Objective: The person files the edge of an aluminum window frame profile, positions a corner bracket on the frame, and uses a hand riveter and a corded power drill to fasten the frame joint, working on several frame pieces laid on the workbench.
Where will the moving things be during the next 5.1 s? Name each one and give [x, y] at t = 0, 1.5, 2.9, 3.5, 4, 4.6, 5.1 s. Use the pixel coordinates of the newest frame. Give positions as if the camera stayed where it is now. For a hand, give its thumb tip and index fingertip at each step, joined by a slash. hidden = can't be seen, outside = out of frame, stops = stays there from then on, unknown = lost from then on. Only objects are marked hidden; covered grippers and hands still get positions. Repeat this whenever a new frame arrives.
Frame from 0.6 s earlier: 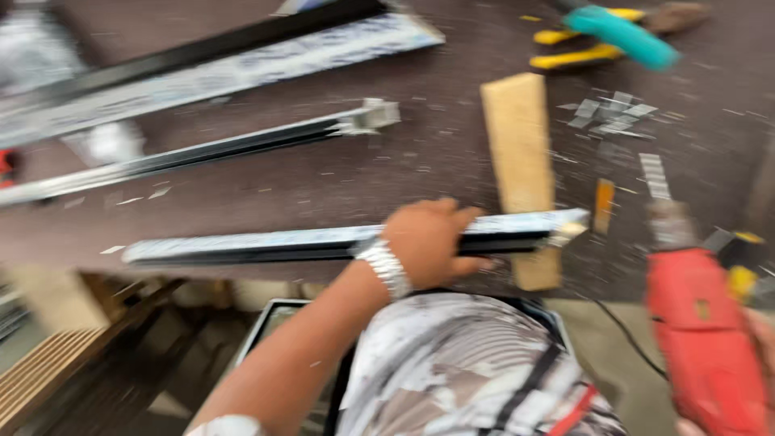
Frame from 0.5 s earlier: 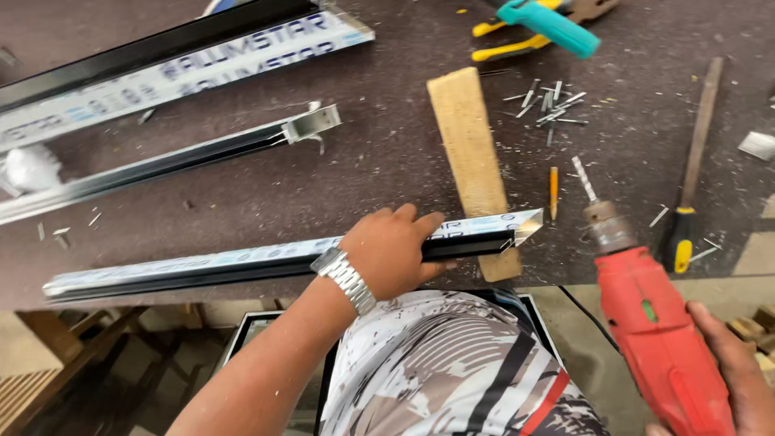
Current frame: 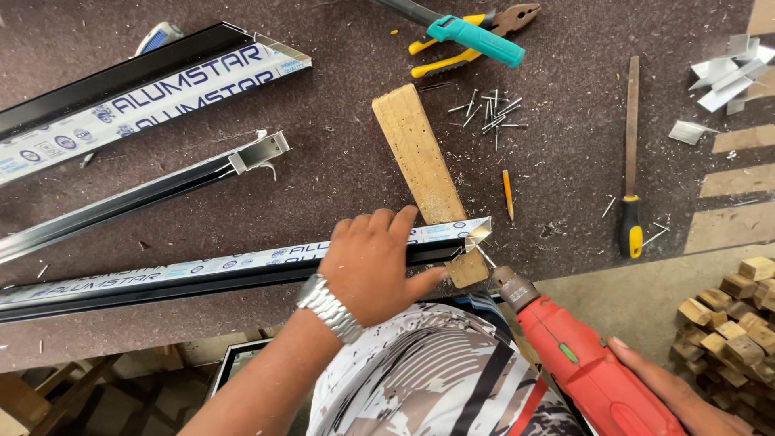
red corded power drill: [584, 367] [579, 365] [577, 366] [572, 356] [571, 352] [621, 309] [605, 299]
black aluminum profile with white printed film: [236, 272] [261, 267] [260, 264] [260, 266] [258, 266] [263, 263] [246, 265]
left hand: [441, 275]/[404, 210] [473, 266]/[419, 233] [471, 267]/[423, 231] [460, 270]/[421, 230] [453, 269]/[420, 230] [454, 268]/[422, 230] [448, 270]/[420, 230]
right hand: [632, 423]/[624, 346] outside/[621, 351] outside/[635, 360] [639, 423]/[621, 338] [628, 414]/[599, 337] [658, 370]/[590, 273] [678, 360]/[582, 243]

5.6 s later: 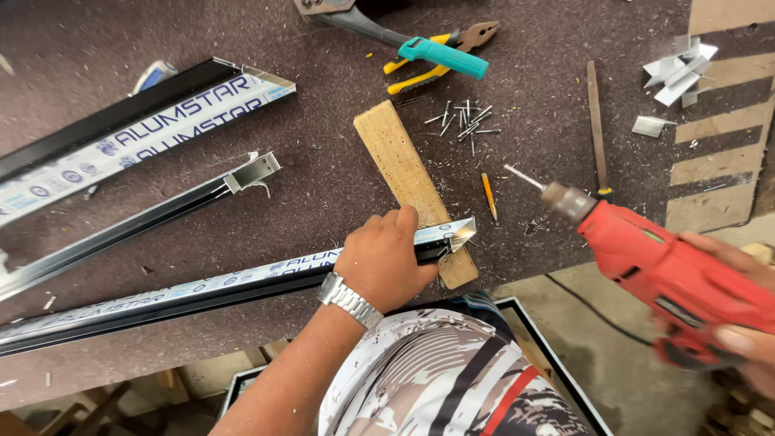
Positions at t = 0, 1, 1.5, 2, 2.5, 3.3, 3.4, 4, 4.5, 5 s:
red corded power drill: [664, 272] [572, 353] [545, 411] [524, 380] [511, 371] [505, 379] [505, 380] [504, 379] [508, 379] [518, 376]
black aluminum profile with white printed film: [224, 291] [258, 282] [279, 293] [278, 287] [279, 284] [283, 283] [282, 284] [279, 285] [276, 281] [273, 283]
left hand: [433, 263]/[408, 233] [436, 250]/[433, 184] [448, 235]/[422, 210] [451, 232]/[407, 207] [454, 237]/[403, 214] [457, 242]/[407, 219] [457, 241]/[407, 218] [438, 247]/[410, 219] [429, 248]/[410, 219] [429, 248]/[409, 218]
right hand: [699, 333]/[662, 236] [568, 412]/[601, 344] outside/[587, 408] outside/[570, 364] outside/[554, 363] outside/[534, 370] outside/[533, 371] outside/[533, 379] outside/[535, 383] outside/[523, 377]

